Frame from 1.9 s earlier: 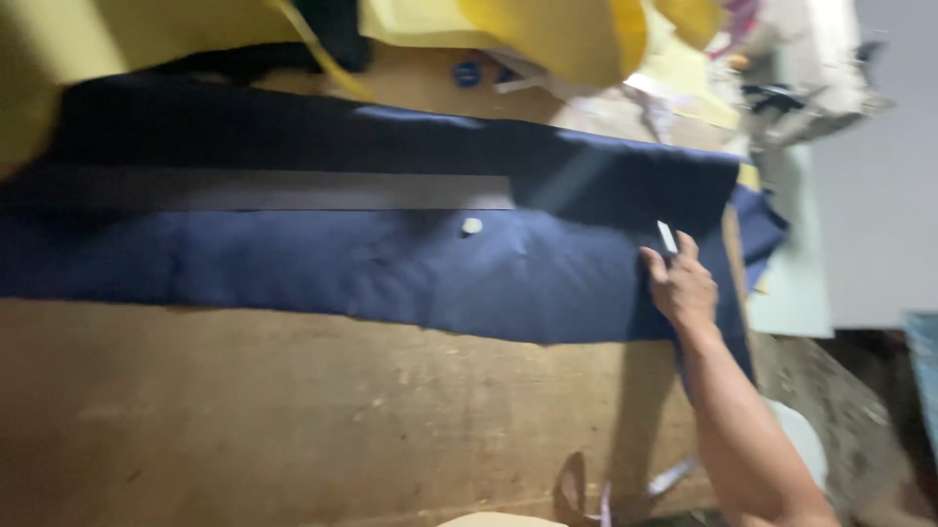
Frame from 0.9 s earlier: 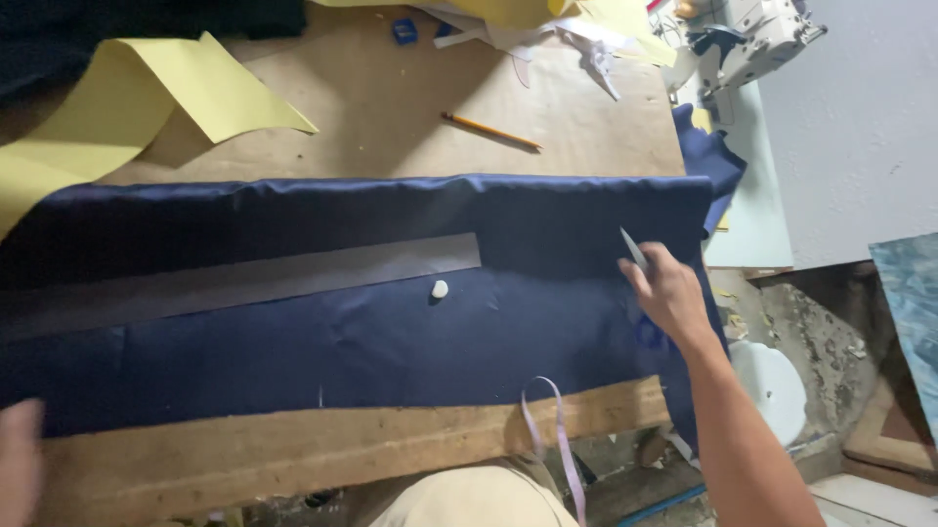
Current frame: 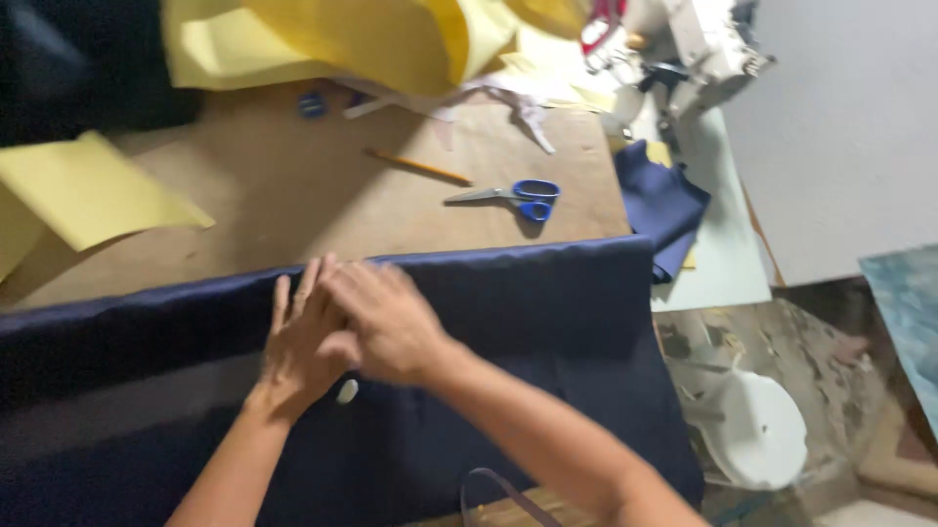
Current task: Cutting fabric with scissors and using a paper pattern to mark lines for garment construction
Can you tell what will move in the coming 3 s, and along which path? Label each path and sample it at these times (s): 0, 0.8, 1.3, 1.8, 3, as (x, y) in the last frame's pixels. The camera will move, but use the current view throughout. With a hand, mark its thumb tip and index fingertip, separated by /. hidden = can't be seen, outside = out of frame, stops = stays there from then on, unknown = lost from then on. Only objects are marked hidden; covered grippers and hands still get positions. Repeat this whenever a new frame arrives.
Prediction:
large navy satin fabric: (396, 403) (366, 369) (370, 338) stops
white garment pattern piece: hidden (430, 82) (430, 82) (430, 82) (360, 6)
bundle of yellow pattern papers: (352, 41) (352, 41) outside outside (355, 67)
long grey translucent ruler: (132, 388) (49, 417) (231, 367) stops
left hand: (363, 324)/(342, 275) (219, 332)/(185, 277) (220, 346)/(183, 286) (217, 349)/(182, 287) (218, 338)/(184, 283)
right hand: (340, 325)/(335, 280) (534, 242)/(558, 210) outside outside outside

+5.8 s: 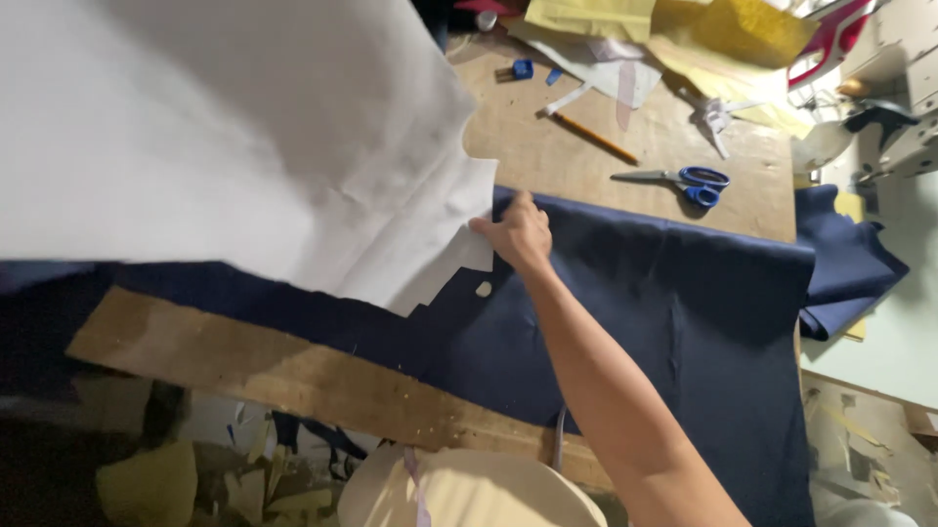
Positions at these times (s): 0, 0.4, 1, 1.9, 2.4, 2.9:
white garment pattern piece: (249, 161) (204, 181) (449, 288) (542, 316) (490, 304) (471, 294)
right hand: (471, 225)/(510, 206) (463, 225)/(471, 219) (756, 325)/(758, 321) unknown

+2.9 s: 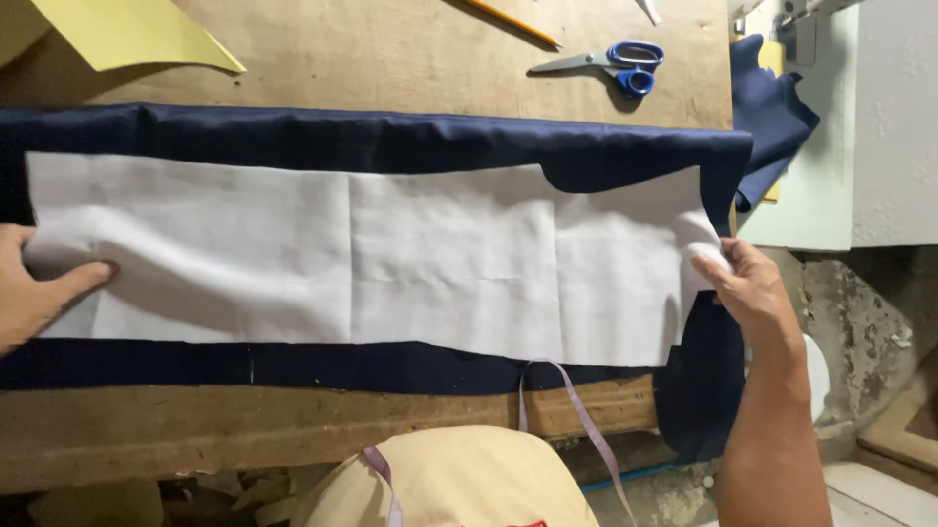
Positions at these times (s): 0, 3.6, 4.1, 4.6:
white garment pattern piece: (381, 261) outside (357, 96) (385, 117)
right hand: (698, 258)/(701, 251) (441, 156)/(439, 141) (608, 171)/(602, 174) (628, 217)/(623, 221)

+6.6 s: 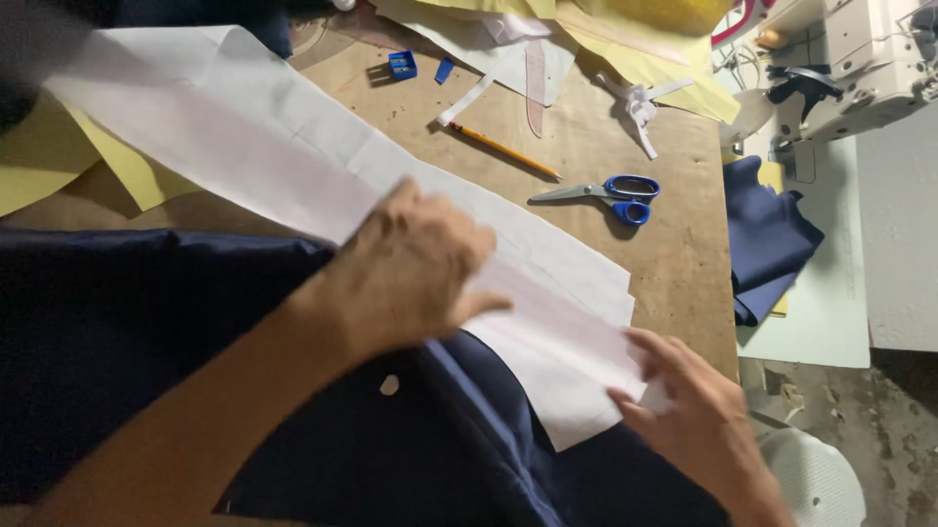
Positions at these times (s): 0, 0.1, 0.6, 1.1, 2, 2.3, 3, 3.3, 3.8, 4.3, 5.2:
pink transparent grid ruler: (454, 271) (464, 253) (488, 264) (476, 255) (493, 271) (494, 271) (492, 268) (483, 267) (471, 246) (473, 251) (496, 261)
yellow pencil: (504, 151) (504, 151) (504, 151) (504, 151) (504, 151) (504, 151) (504, 151) (504, 151) (504, 151) (504, 151) (523, 107)
left hand: (512, 313)/(465, 271) (505, 267)/(470, 223) (496, 260)/(433, 195) (499, 260)/(436, 191) (499, 261)/(434, 192) (498, 261)/(434, 192) (499, 260)/(435, 191) (499, 259)/(442, 192) (521, 262)/(442, 189) stops
right hand: (607, 397)/(623, 339) (636, 406)/(652, 347) (635, 392)/(649, 359) (639, 389)/(654, 360) (637, 396)/(651, 367) (638, 397)/(651, 369) (636, 395)/(651, 367) (634, 392)/(647, 365) (639, 386)/(657, 357) (638, 392)/(653, 358) (529, 134)/(526, 124)

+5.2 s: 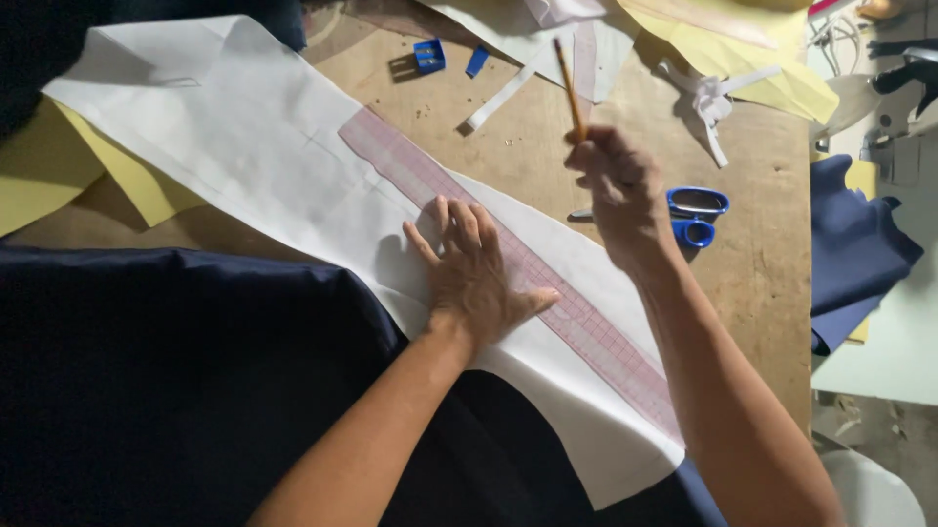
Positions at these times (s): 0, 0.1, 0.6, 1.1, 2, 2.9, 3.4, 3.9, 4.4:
yellow pencil: (575, 111) (563, 142) (570, 179) (562, 190) (461, 92) (786, 357) (629, 256) (652, 196) (480, 114)
left hand: (560, 297)/(477, 206) (559, 294)/(476, 206) (561, 298)/(475, 203) (554, 295)/(475, 202) (562, 295)/(475, 201) (565, 294)/(477, 198) (560, 305)/(494, 194) (546, 303)/(490, 220) (536, 298)/(485, 219)
right hand: (580, 144)/(577, 131) (570, 167)/(563, 160) (546, 196)/(555, 194) (543, 208)/(562, 210) (460, 71)/(462, 86) (729, 338)/(730, 340) (592, 284)/(602, 273) (625, 194)/(599, 216) (474, 128)/(492, 154)

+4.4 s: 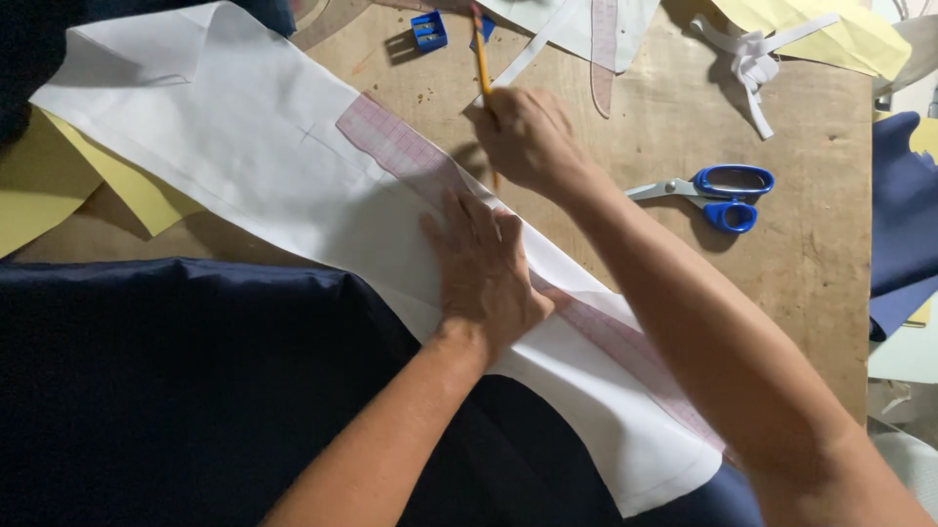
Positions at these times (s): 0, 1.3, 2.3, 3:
white garment pattern piece: (403, 220) (441, 260) (477, 271) (477, 271)
yellow pencil: (487, 97) (810, 452) (811, 308) (846, 362)
left hand: (556, 294)/(498, 212) (562, 296)/(548, 174) (668, 478)/(670, 384) (665, 480)/(674, 384)
right hand: (482, 112)/(502, 139) (785, 438)/(753, 404) (781, 296)/(750, 303) (800, 354)/(774, 376)

